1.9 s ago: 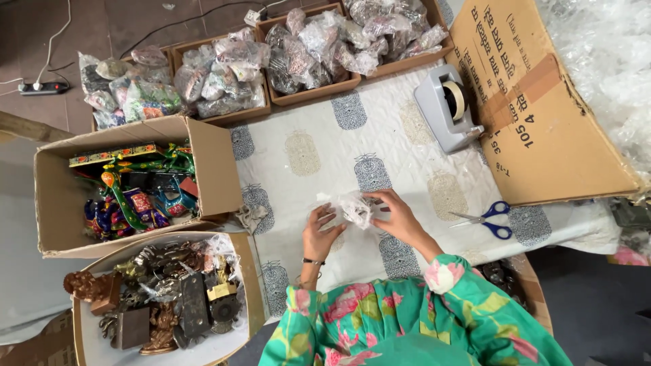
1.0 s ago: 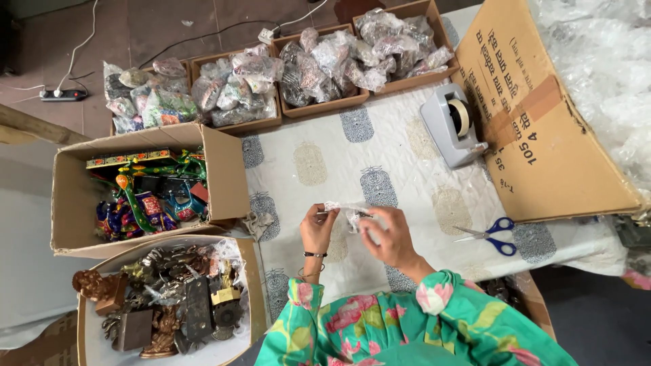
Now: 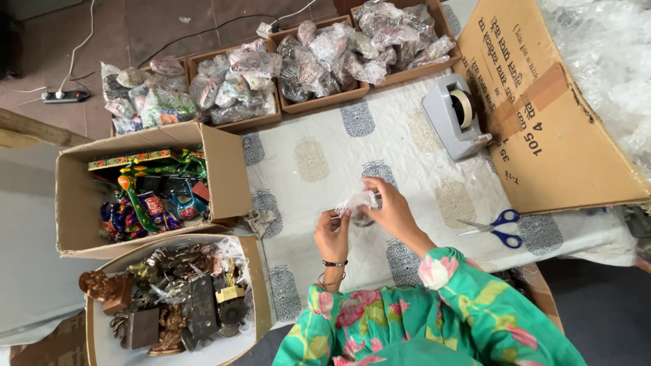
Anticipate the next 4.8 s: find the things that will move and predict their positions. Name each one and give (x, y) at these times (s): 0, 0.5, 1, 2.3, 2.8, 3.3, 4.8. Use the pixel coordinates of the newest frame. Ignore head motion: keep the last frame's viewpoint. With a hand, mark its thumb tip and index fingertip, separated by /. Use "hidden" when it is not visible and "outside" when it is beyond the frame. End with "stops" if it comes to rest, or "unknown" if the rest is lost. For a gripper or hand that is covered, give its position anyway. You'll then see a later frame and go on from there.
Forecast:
left hand: (347, 212)/(339, 215) (370, 219)/(362, 222) (382, 230)/(382, 225) (379, 220)/(360, 195) (371, 223)/(356, 202) (360, 204)/(362, 186) (354, 195)/(336, 174)
right hand: (360, 208)/(365, 179) (369, 198)/(371, 191) (399, 211)/(401, 196) (387, 212)/(387, 203) (386, 210)/(388, 202) (376, 201)/(377, 187) (365, 197)/(363, 186)

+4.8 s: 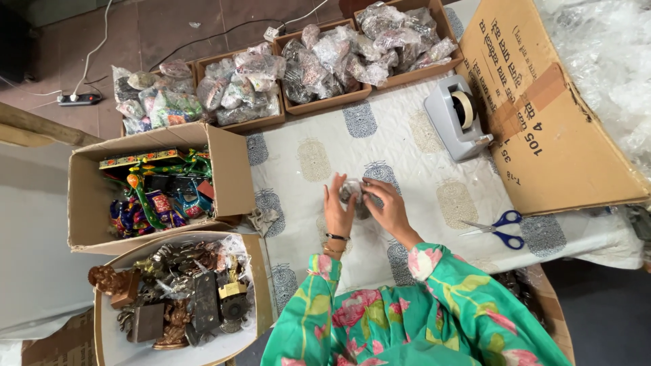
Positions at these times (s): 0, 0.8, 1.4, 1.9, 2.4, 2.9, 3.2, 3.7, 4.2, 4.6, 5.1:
strip of clear tape: hidden hidden hidden hidden hidden hidden hidden hidden (470, 131) (481, 141) (483, 143)
left hand: (354, 194)/(336, 173) (361, 198)/(352, 180) (359, 195)/(348, 180) (365, 201)/(351, 180) (366, 200)/(351, 185) (364, 198)/(350, 184) stops
right hand: (365, 196)/(363, 186) (364, 197)/(367, 189) (367, 196)/(364, 182) (357, 191)/(360, 178) (363, 193)/(363, 184) (372, 193)/(373, 180) (456, 147)/(463, 139) (468, 140)/(475, 140) (473, 136)/(475, 131) (478, 142)/(491, 139) (482, 147)/(494, 147)

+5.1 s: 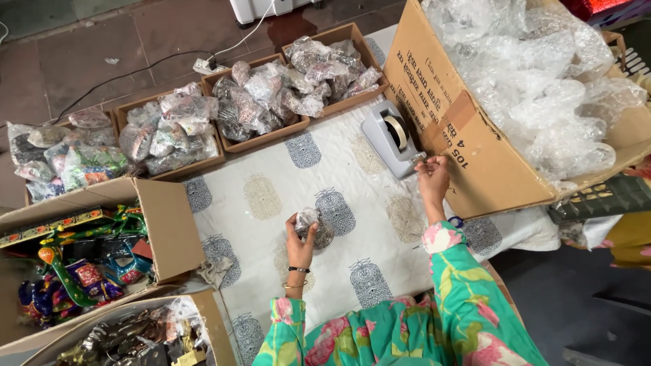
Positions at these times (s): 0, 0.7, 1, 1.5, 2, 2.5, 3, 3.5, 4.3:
bubble-wrapped metal figurine: (312, 228) (308, 224) (307, 225) (303, 231) (311, 236) (312, 237) (318, 241) (313, 238) (313, 238)
strip of clear tape: (420, 159) (425, 181) (400, 212) (310, 227) (313, 227) (315, 225) (322, 227) (319, 232) (318, 232)
left hand: (317, 225)/(299, 214) (312, 224)/(295, 214) (308, 221)/(294, 215) (299, 226)/(293, 228) (316, 232)/(301, 227) (317, 234)/(300, 229) (312, 233)/(304, 231) (309, 232)/(300, 225) (310, 231)/(301, 224)
right hand: (420, 162)/(429, 161) (427, 188)/(432, 183) (402, 215)/(406, 209) (310, 223)/(314, 219) (319, 227)/(325, 225) (315, 230)/(324, 216) (322, 233)/(334, 216) (327, 237)/(333, 231) (324, 238)/(336, 235)

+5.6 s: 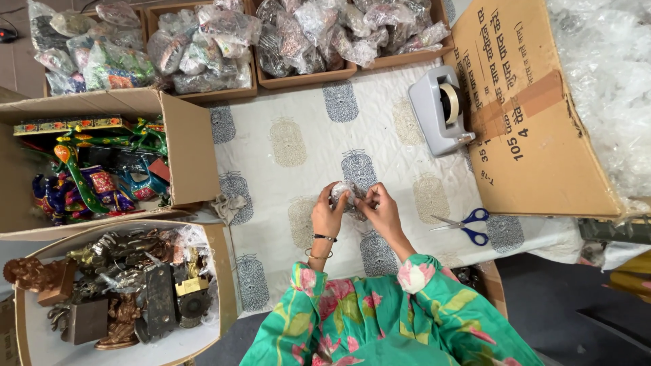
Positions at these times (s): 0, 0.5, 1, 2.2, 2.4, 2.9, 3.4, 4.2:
bubble-wrapped metal figurine: (346, 198) (347, 200) (346, 195) (340, 190) (343, 188) (344, 188) (354, 201) (348, 214)
left hand: (348, 193)/(337, 183) (343, 191)/(332, 182) (334, 187)/(325, 182) (364, 203)/(356, 178) (365, 203)/(359, 180) (366, 201)/(361, 180) (356, 192)/(345, 168) (334, 218)/(314, 204)
right hand: (356, 200)/(370, 199) (362, 196)/(370, 192) (369, 198)/(375, 193) (336, 192)/(344, 171) (337, 191)/(342, 169) (341, 185)/(344, 167) (393, 188)/(400, 176) (379, 204)/(378, 195)

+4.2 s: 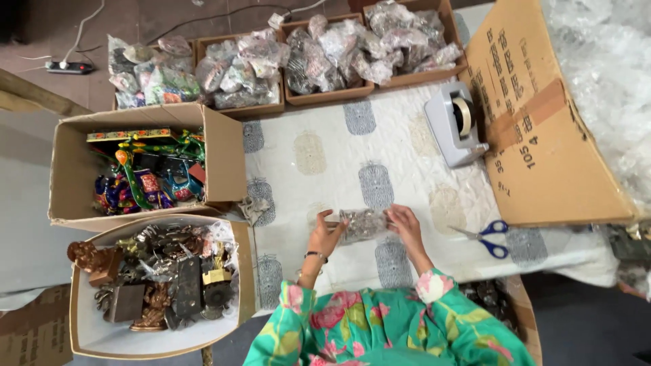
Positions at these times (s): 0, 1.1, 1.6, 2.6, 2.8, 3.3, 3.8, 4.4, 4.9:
bubble-wrapped metal figurine: (361, 224) (290, 52) (301, 61) stops
small grey cloth rag: (252, 208) (252, 208) (252, 208) (324, 222) (350, 246) (354, 194) (353, 195) (368, 197) (364, 194)
purple painted elephant figurine: (111, 193) (111, 193) (111, 193) (111, 193) (111, 193) (111, 193) (111, 193) (138, 187) (123, 161)
left hand: (346, 224)/(328, 211) (309, 80)/(279, 58) (335, 209)/(312, 184) (343, 226)/(335, 216) (372, 250)/(365, 233) (243, 277)/(250, 267) (127, 260)/(118, 260) (124, 197)/(120, 191) (133, 162)/(98, 160)
right hand: (391, 213)/(391, 206) (400, 210)/(396, 207) (396, 209)/(393, 207) (404, 211)/(400, 210) (362, 227)/(357, 217) (363, 205)/(360, 193) (370, 197)/(362, 186) (379, 198)/(374, 194) (376, 197)/(370, 193)

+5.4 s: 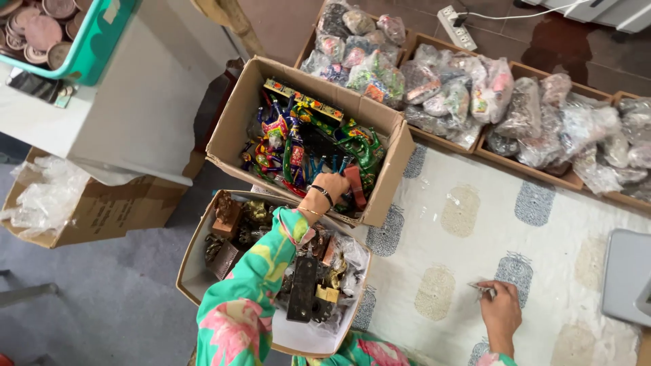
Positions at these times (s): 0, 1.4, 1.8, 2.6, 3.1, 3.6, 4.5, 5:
small grey cloth rag: (482, 290) outside outside (490, 331) (476, 306) (497, 315) (485, 315) (504, 312)
small green painted elephant figurine: hidden (471, 325) (474, 325) (483, 345) (464, 309) (471, 300) (465, 303) (464, 298)
left hand: (339, 194)/(342, 188) (443, 316)/(451, 308) (466, 335)/(465, 318) (444, 327)/(446, 314) (458, 311)/(456, 298) (460, 298)/(451, 286) (451, 301)/(454, 287) (453, 300)/(454, 287)
right hand: (486, 294)/(482, 287) outside/(505, 365) outside/(510, 365) (474, 350)/(483, 330) (474, 314)/(474, 303) (496, 319)/(504, 309) (500, 322)/(496, 308) (506, 324)/(502, 315)

